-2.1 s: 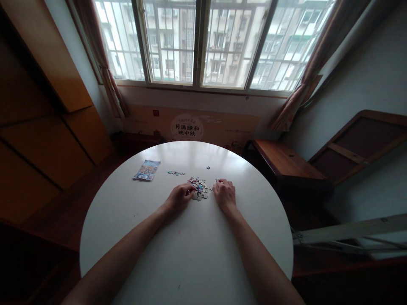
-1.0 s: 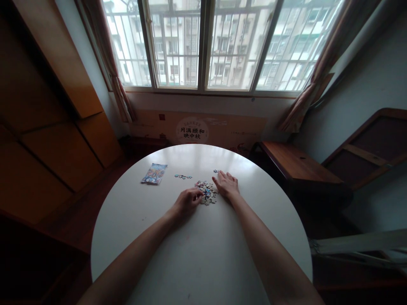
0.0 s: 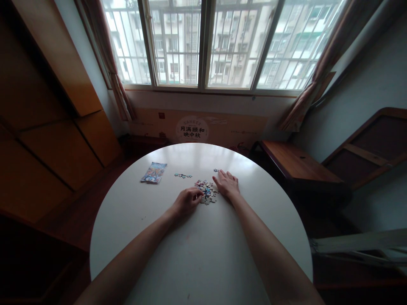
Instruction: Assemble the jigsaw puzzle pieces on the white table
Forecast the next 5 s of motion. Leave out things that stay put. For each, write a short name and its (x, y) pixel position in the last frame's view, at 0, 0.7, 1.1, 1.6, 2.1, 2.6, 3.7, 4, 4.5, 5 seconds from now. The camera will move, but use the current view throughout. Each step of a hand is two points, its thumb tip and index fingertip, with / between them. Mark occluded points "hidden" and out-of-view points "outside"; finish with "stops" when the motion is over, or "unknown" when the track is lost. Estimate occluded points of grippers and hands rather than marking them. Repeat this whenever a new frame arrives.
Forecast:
right hand: (214, 177)/(218, 172) (222, 180)/(221, 178) (213, 189)/(211, 188) (211, 190)/(210, 190) (209, 195)/(209, 194) (209, 195)/(211, 197) (212, 197)/(212, 198) (213, 198)/(209, 195) (211, 203)/(209, 197) (212, 195)/(213, 192)

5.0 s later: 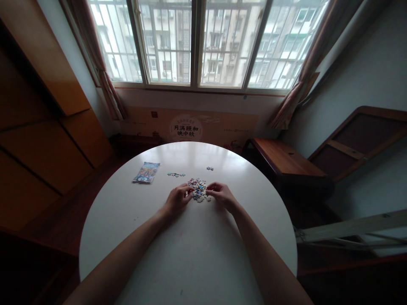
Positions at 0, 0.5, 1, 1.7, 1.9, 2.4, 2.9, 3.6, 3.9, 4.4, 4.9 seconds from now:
small multicolored jigsaw piece: (206, 190) (199, 194) (198, 194) (194, 193) (194, 194) (196, 194) hidden hidden hidden hidden hidden
small multicolored jigsaw piece: hidden hidden hidden (208, 197) (207, 192) (201, 193) stops

